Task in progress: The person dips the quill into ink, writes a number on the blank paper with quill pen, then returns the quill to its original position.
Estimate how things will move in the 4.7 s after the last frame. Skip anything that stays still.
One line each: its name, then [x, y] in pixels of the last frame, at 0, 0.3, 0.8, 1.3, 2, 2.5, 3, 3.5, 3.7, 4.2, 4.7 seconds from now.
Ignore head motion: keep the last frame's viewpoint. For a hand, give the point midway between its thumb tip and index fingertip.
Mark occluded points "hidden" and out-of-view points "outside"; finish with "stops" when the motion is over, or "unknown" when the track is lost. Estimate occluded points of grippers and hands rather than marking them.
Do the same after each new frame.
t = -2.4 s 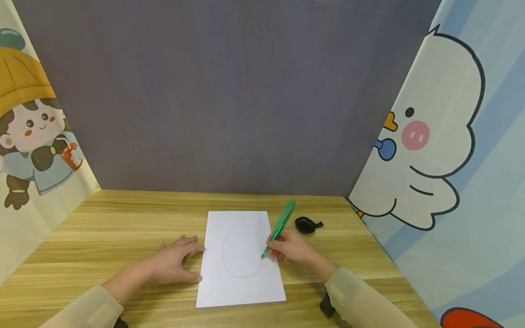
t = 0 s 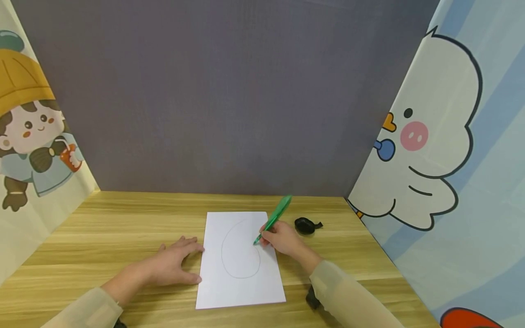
green feather quill pen: [274, 219] [272, 218] [267, 216] [263, 216] [256, 217] [252, 218] [248, 221] [244, 223] stops
right hand: [263, 236] [260, 235] [256, 233] [252, 233] [245, 235] [240, 236] [237, 239] [233, 243] [232, 244] [231, 248] [231, 249]

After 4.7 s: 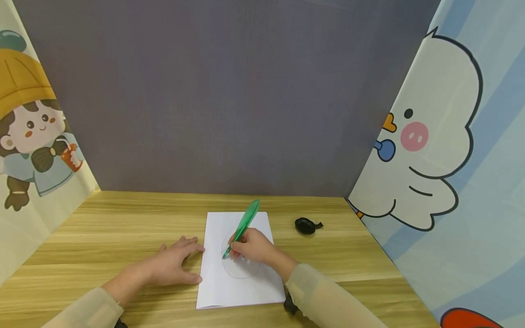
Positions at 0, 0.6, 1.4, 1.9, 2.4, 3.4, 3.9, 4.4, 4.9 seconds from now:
green feather quill pen: [243, 227] [260, 223] [296, 223] [305, 222] [309, 223] [312, 225] [304, 237] [304, 238] [315, 240]
right hand: [231, 249] [248, 243] [285, 237] [293, 236] [297, 233] [299, 231] [303, 229] [304, 226] [314, 228]

